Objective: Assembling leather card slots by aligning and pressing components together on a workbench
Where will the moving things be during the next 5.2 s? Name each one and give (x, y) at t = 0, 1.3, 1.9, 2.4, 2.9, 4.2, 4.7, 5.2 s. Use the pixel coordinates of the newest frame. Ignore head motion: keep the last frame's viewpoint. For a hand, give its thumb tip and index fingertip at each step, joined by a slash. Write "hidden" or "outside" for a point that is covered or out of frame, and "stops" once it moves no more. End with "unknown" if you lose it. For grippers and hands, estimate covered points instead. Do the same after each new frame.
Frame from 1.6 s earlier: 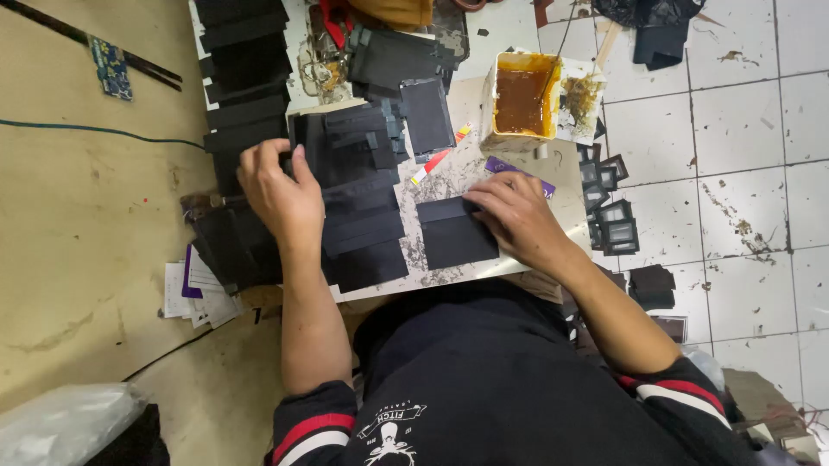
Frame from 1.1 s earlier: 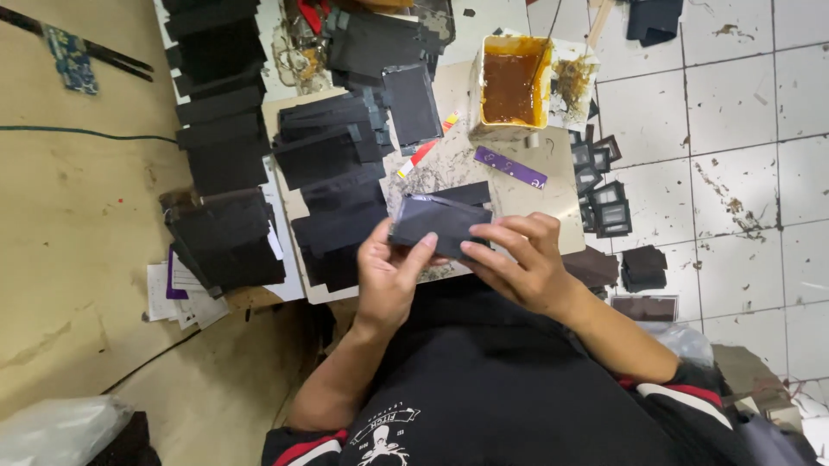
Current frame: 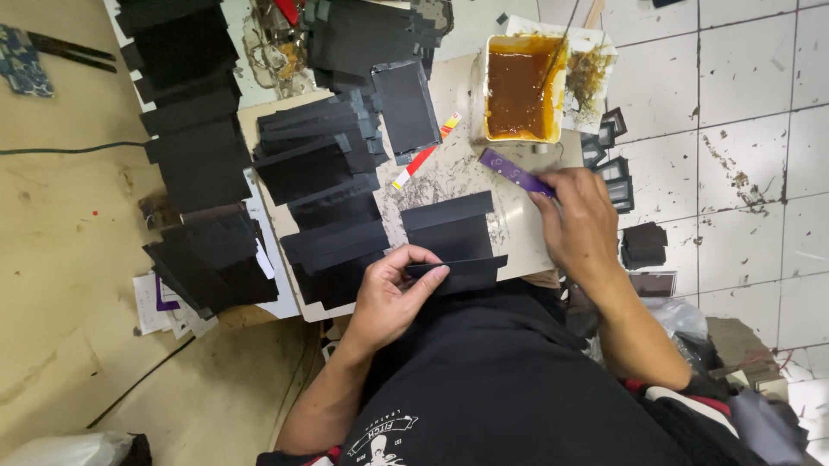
purple spacer strip: (516, 173) (443, 206) stops
black leather card slot piece: (460, 273) (436, 270) (439, 269) (440, 270) (441, 269) (450, 287) (446, 274) (451, 255)
left hand: (442, 270)/(439, 264) (437, 271)/(431, 266) (435, 270)/(430, 266) (435, 270)/(429, 265) (436, 271)/(433, 265) (432, 285)/(430, 278) (430, 268)/(429, 262) (409, 258)/(410, 258)
right hand: (530, 192)/(539, 179) (484, 212)/(485, 196) (484, 214)/(482, 198) (483, 212)/(481, 196) (485, 212)/(483, 196) (526, 251)/(531, 256) (495, 250)/(495, 250) (500, 230)/(503, 226)

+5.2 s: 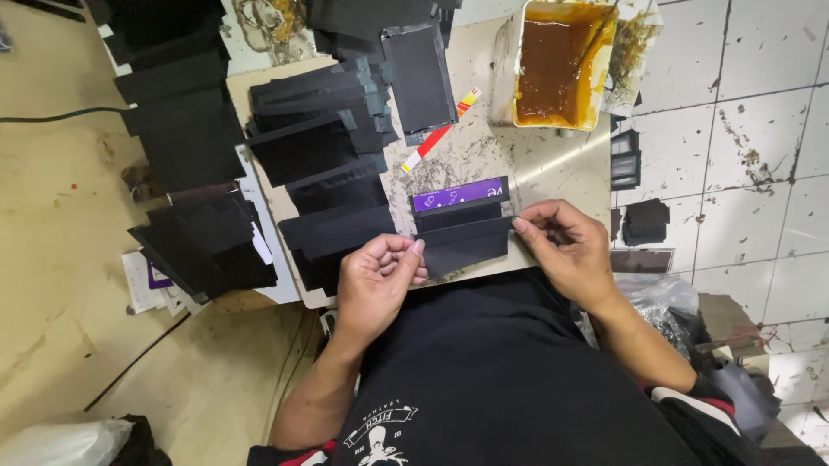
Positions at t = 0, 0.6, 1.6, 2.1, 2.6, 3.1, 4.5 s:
left hand: (420, 248)/(420, 248) (421, 229)/(422, 237) (420, 229)/(419, 236) stops
right hand: (519, 221)/(522, 218) (517, 208)/(530, 195) (516, 208)/(532, 204) (517, 208)/(532, 203) (517, 207)/(530, 200) stops

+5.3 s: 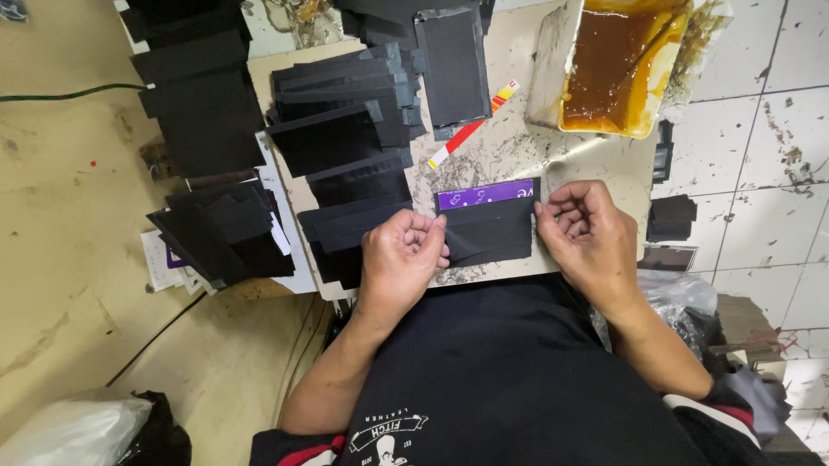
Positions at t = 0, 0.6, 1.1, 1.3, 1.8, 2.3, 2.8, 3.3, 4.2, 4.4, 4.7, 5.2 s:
purple spacer strip: (486, 194) (486, 194) (486, 194) (486, 194) (486, 194) (486, 194) (486, 194) (479, 192) (530, 172) (531, 170) (536, 163) (519, 168)
black leather card slot piece: (488, 232) (487, 235) (487, 234) (486, 235) (487, 233) (487, 233) (487, 233) (487, 233) (487, 233) (502, 231) (496, 234) (368, 261)
black leather base panel: hidden hidden hidden hidden hidden hidden hidden hidden (494, 204) (520, 204) (517, 214) hidden
left hand: (443, 222)/(442, 233) (440, 233)/(432, 238) (455, 247)/(445, 217) (451, 244)/(443, 215) (498, 281)/(489, 232) (479, 301)/(466, 257) (492, 312)/(487, 274) (520, 292)/(505, 249) (531, 279)/(495, 241) (512, 231)/(501, 198) (504, 220)/(497, 207) (373, 260)/(350, 220)
right hand: (542, 206)/(558, 200) (545, 217)/(541, 206) (546, 233)/(532, 205) (545, 234)/(531, 207) (477, 283)/(493, 222) (492, 288)/(519, 228) (469, 302)/(487, 246) (523, 212)/(524, 190) (574, 198)/(583, 197) (577, 196)/(585, 189) (573, 191)/(580, 183) (547, 208)/(550, 194)

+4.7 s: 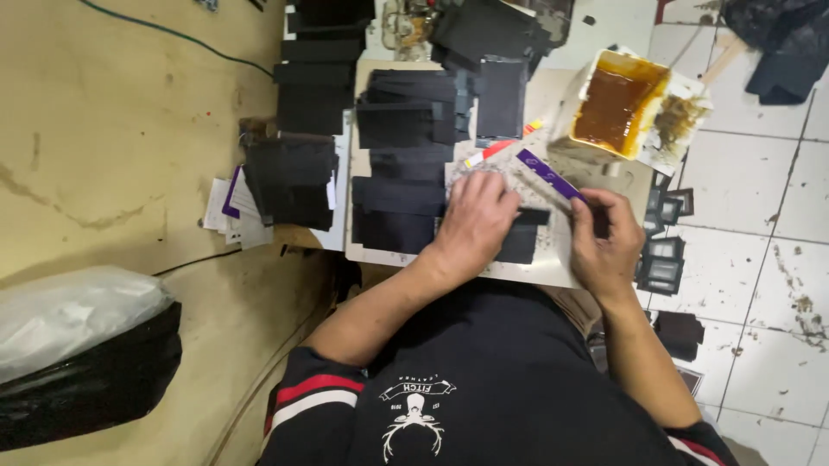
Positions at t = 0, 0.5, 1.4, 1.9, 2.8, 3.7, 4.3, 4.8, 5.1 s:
purple spacer strip: (552, 179) (538, 173) (515, 177) (496, 188) (500, 178) (503, 182) (502, 184) (501, 181) (503, 177)
black leather card slot piece: (508, 234) (397, 224) (388, 221) stops
left hand: (517, 214)/(514, 200) (406, 212)/(400, 170) (441, 152)/(443, 133) (362, 74)/(362, 51) outside outside outside outside outside
right hand: (576, 198)/(584, 192) (554, 201)/(558, 189) (544, 201)/(541, 183) (529, 198)/(521, 182) (516, 198)/(524, 176) (521, 202)/(529, 177) (518, 205)/(526, 181) (518, 199)/(526, 176) (518, 199)/(528, 174)

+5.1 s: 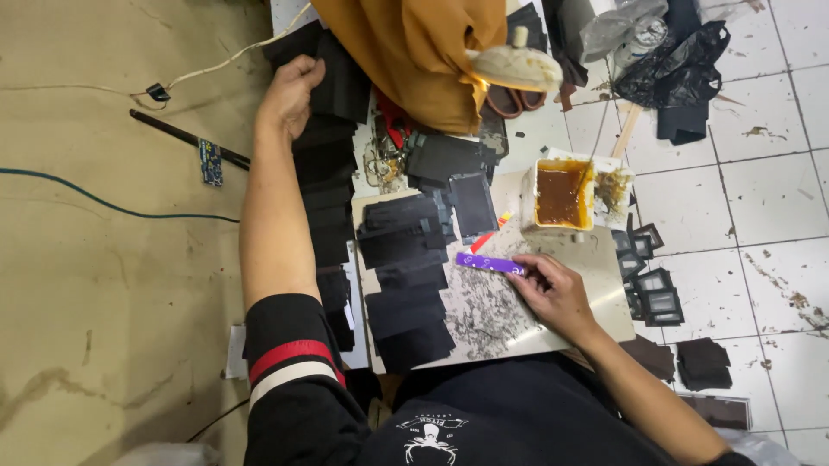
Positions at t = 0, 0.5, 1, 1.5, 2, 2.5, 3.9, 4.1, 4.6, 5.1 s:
purple spacer strip: (491, 264) (530, 275) (581, 270) (528, 285) (499, 278) stops
black leather base panel: (311, 65) (476, 298) (504, 310) stops
left hand: (322, 63)/(307, 79) (462, 291)/(482, 286) (502, 296)/(507, 276) (483, 307)/(476, 291) stops
right hand: (510, 281)/(512, 259) (550, 284)/(553, 268) (604, 281)/(609, 266) (552, 290)/(552, 276) (523, 283)/(521, 269) (535, 281)/(538, 268) (533, 285)/(529, 271) stops

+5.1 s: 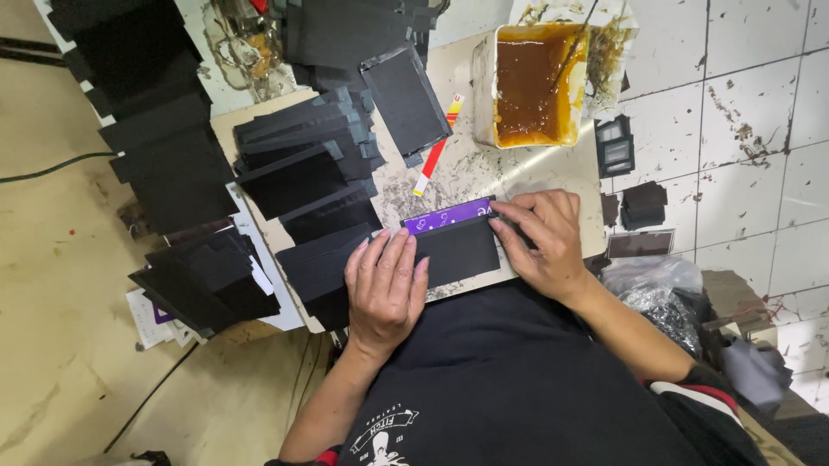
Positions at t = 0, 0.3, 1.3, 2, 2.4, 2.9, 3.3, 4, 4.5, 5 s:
red and yellow strip: (438, 146) (438, 146) (438, 146) (439, 141) (456, 191) (454, 196) (449, 225) (414, 131) stops
dark leather card slot piece with glued edges: (405, 101) (405, 101) (405, 101) (412, 101) (436, 194) (428, 221) (364, 216) (451, 311) (463, 290) (456, 268)
left hand: (426, 258)/(414, 240) (426, 260)/(414, 241) (400, 155)/(398, 143) (402, 146)/(400, 134) (422, 220)/(432, 208) (401, 247)/(420, 241) (334, 246)/(345, 230) (434, 314)/(446, 302) (433, 299)/(431, 267) (416, 274)/(409, 258)
right hand: (494, 220)/(489, 204) (496, 220)/(493, 205) (518, 231)/(526, 245) (516, 237)/(524, 248) (524, 234)/(527, 231) (452, 217)/(461, 181) (452, 236)/(439, 230) (495, 286)/(496, 270) (505, 264)/(505, 265) (503, 249)/(507, 229)

